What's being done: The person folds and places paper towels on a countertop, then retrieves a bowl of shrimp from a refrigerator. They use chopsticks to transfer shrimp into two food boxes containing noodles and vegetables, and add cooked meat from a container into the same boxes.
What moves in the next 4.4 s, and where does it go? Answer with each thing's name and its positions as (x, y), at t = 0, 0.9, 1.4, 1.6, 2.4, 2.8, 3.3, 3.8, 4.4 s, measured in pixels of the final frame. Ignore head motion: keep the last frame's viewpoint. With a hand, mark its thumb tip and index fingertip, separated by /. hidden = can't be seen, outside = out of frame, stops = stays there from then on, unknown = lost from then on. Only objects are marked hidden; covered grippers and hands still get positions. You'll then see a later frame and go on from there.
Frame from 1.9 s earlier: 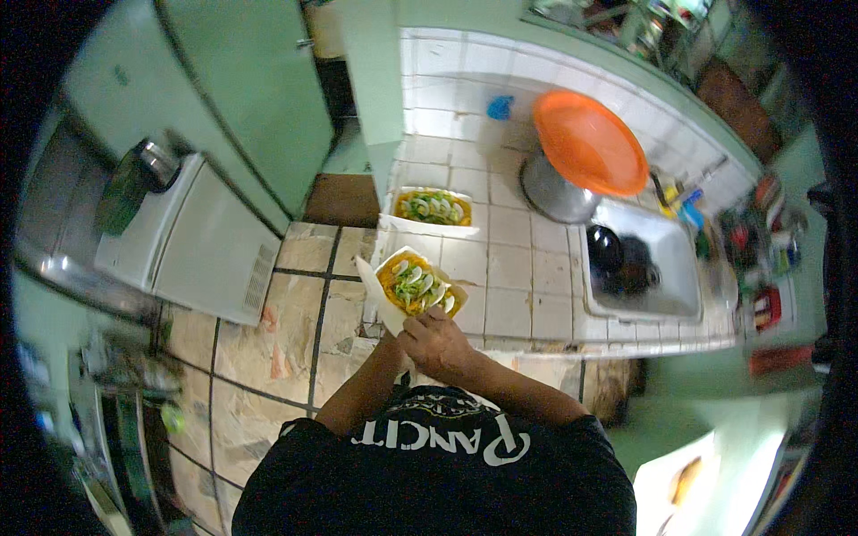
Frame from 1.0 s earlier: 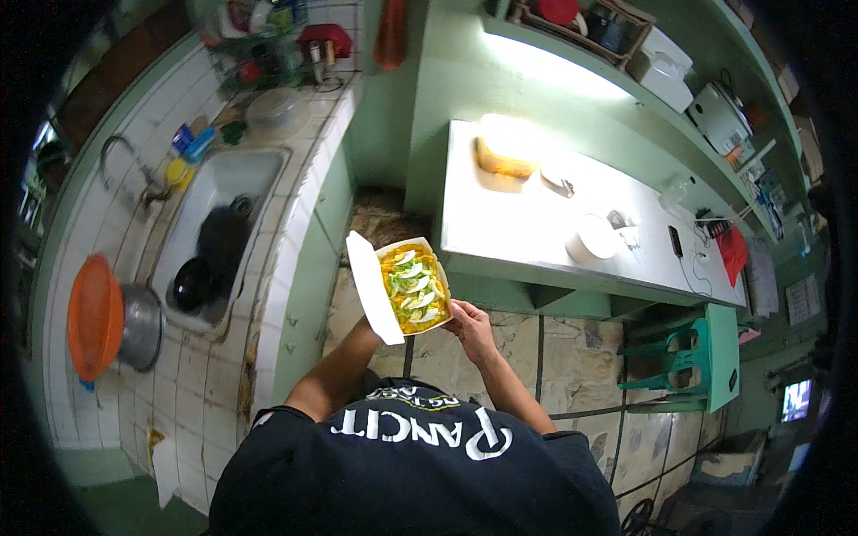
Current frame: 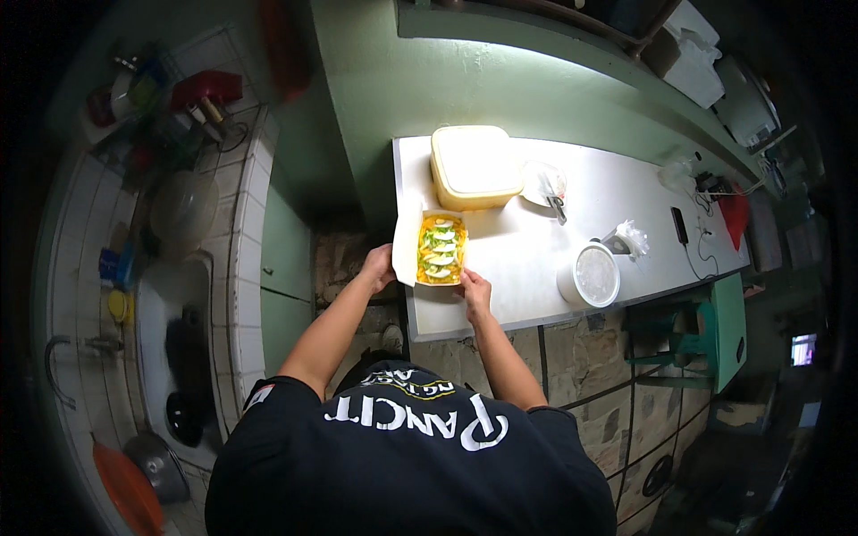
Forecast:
white takeout box of noodles: outside outside outside outside (407, 455) (510, 306) (523, 254) stops
round translucent tub lid: (597, 275) (597, 275) (597, 275) (597, 275) (597, 275) (597, 275) (597, 275) (595, 277) (580, 285)
left hand: (395, 245)/(405, 247) (239, 529)/(241, 528) outside/(232, 533) outside/(220, 529) (364, 434)/(400, 435) (460, 280)/(487, 289) (502, 202)/(502, 222) (499, 229)/(504, 231) (554, 308)/(561, 304)
right hand: (461, 273)/(458, 268) (240, 479)/(242, 472) outside outside (442, 405)/(432, 407) (553, 307)/(542, 300) (548, 277)/(542, 271) (566, 299)/(577, 292) (565, 311)/(570, 305)

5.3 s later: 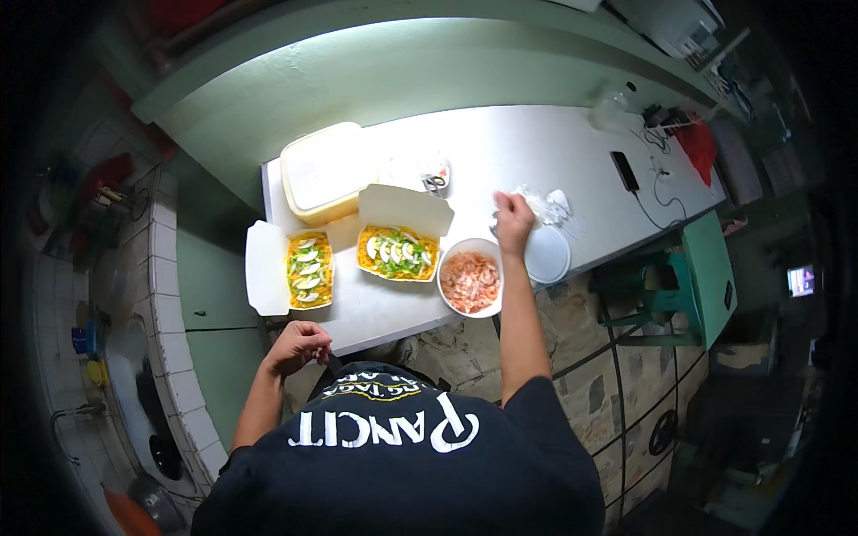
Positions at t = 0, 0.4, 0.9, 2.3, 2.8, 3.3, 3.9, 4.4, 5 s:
metal tongs: hidden (430, 167) (498, 193) (400, 261) (420, 265) (430, 273) (503, 273) (449, 246) (426, 237)
left hand: (328, 334)/(328, 339) (243, 357)/(257, 364) (245, 364)/(250, 369) (274, 380)/(273, 382) (271, 367)/(273, 371) (268, 371)/(270, 372) (272, 356)/(274, 357) (270, 367)/(272, 367) (272, 378)/(274, 380)
right hand: (514, 202)/(515, 207) (441, 195)/(449, 189) (522, 222)/(527, 214) (409, 284)/(412, 286) (425, 290)/(428, 292) (430, 292)/(436, 292) (516, 290)/(523, 298) (483, 267)/(484, 255) (455, 240)/(448, 230)

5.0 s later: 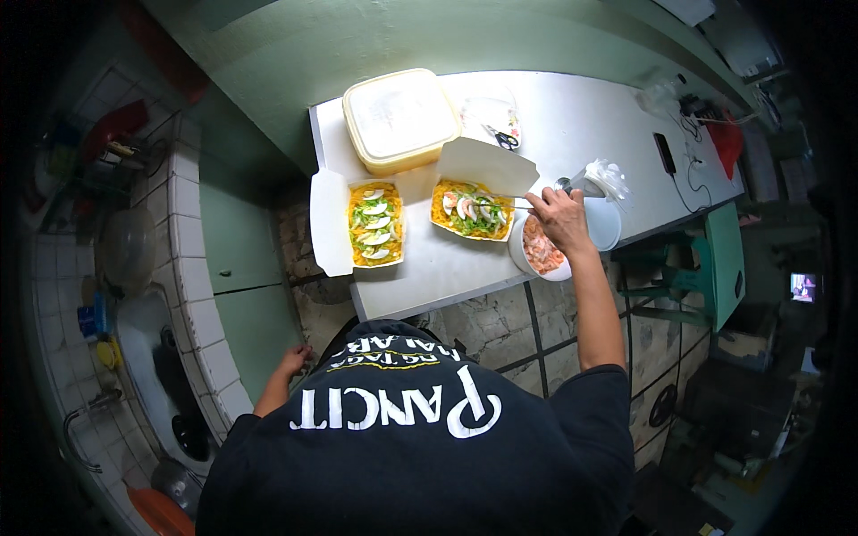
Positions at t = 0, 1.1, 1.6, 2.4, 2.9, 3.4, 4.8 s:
metal tongs: (507, 201) (522, 230) (510, 232) (557, 247) (516, 235) (559, 257) (441, 174)
left hand: (311, 346)/(311, 348) (311, 332)/(309, 333) (312, 331)/(312, 331) (312, 327)/(313, 327) (313, 330)/(313, 329) (313, 323)/(313, 323) (307, 350)/(309, 351)
right hand: (536, 206)/(530, 196) (546, 266)/(552, 256) (534, 265)/(538, 256) (577, 269)/(579, 266) (531, 259)/(537, 249) (576, 274)/(578, 280) (482, 183)/(483, 182)

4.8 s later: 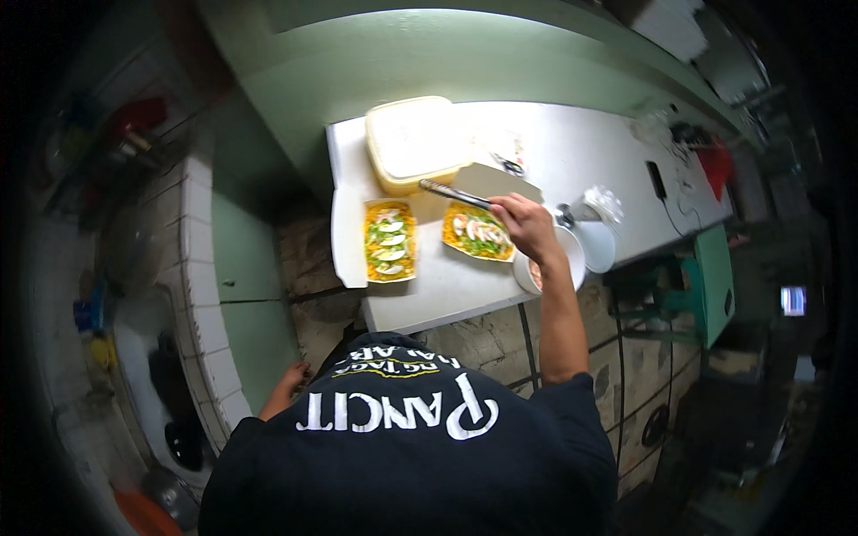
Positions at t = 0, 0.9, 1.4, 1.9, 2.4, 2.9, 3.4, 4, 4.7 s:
metal tongs: (459, 196) (574, 283) (516, 248) (563, 241) (577, 274) (575, 276) (581, 272) (578, 284) (420, 249)
left hand: (310, 363)/(311, 365) (316, 336)/(313, 336) (314, 334)/(315, 334) (312, 343)/(311, 344) (310, 342)/(310, 349) (314, 343)/(312, 347) (312, 332)/(312, 335) (312, 342)/(311, 345) (309, 371)/(311, 372)
right hand: (496, 206)/(496, 205) (589, 302)/(589, 300) (520, 269)/(527, 276) (572, 270)/(576, 268) (592, 298)/(594, 294) (588, 297)/(592, 290) (594, 294)/(596, 295) (592, 304)/(592, 303) (443, 263)/(447, 260)

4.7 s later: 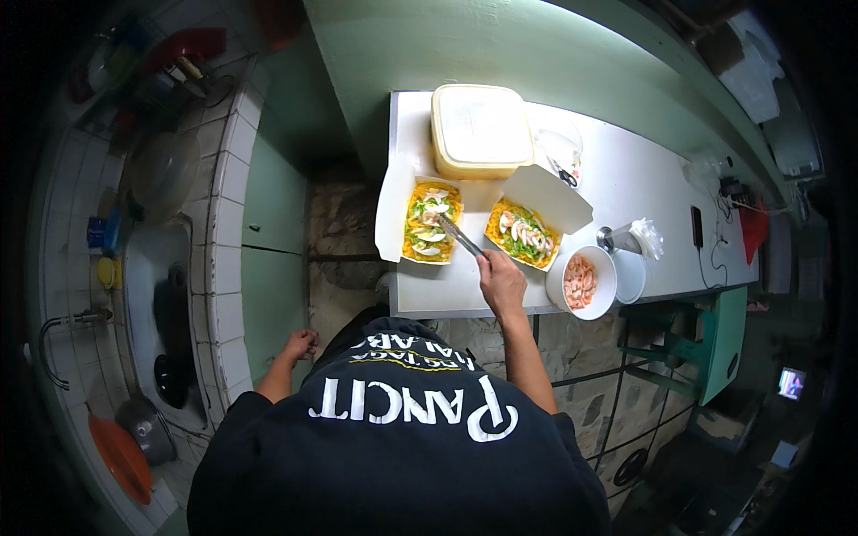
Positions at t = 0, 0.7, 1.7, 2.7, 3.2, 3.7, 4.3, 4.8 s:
metal tongs: (461, 237) (459, 243) (595, 296) (469, 226) (488, 237) (599, 291) (501, 229) (480, 208)
left hand: (315, 333)/(317, 335) (315, 328)/(319, 332) (323, 307)/(324, 309) (319, 332)/(320, 336) (322, 322)/(323, 325) (321, 306)/(322, 308) (327, 313)/(327, 316) (318, 327)/(319, 331)
right hand: (482, 257)/(485, 255) (488, 264)/(490, 261) (603, 313)/(605, 318) (491, 249)/(496, 240) (516, 265)/(518, 261) (606, 306)/(606, 313) (528, 259)/(531, 250) (503, 222)/(505, 210)

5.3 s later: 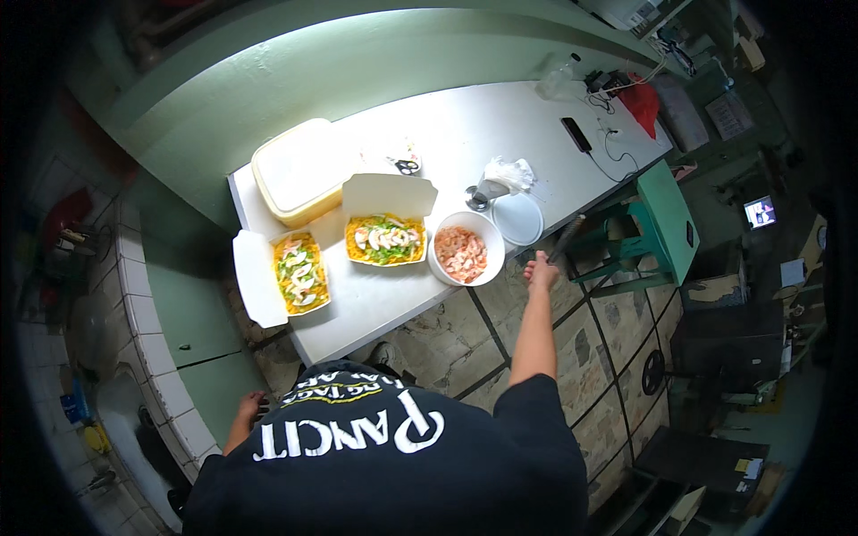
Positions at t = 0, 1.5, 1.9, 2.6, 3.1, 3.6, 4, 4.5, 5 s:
round translucent tub lid: (517, 218) (481, 241) (469, 234) stops
metal tongs: (564, 239) (451, 252) (446, 230) (416, 195) (404, 206) (351, 159) (352, 168) (307, 246) (340, 161)
square yellowish container lid: (304, 165) (305, 169) (309, 165) (313, 162) (293, 119) (265, 118) stops
left hand: (263, 391)/(266, 393) (277, 207)/(278, 184) (295, 223)/(294, 203) (311, 218)/(320, 200) (264, 143)/(278, 125) (229, 135)/(230, 115) (244, 356)/(240, 347) (256, 387)/(257, 383) (261, 404)/(263, 400)
right hand: (541, 248)/(533, 258) (472, 281)/(476, 269) (447, 264)/(453, 257) (408, 237)/(407, 232) (428, 235)/(414, 241) (371, 156)/(379, 154) (371, 157)/(374, 157) (329, 251)/(336, 245) (361, 171)/(371, 173)

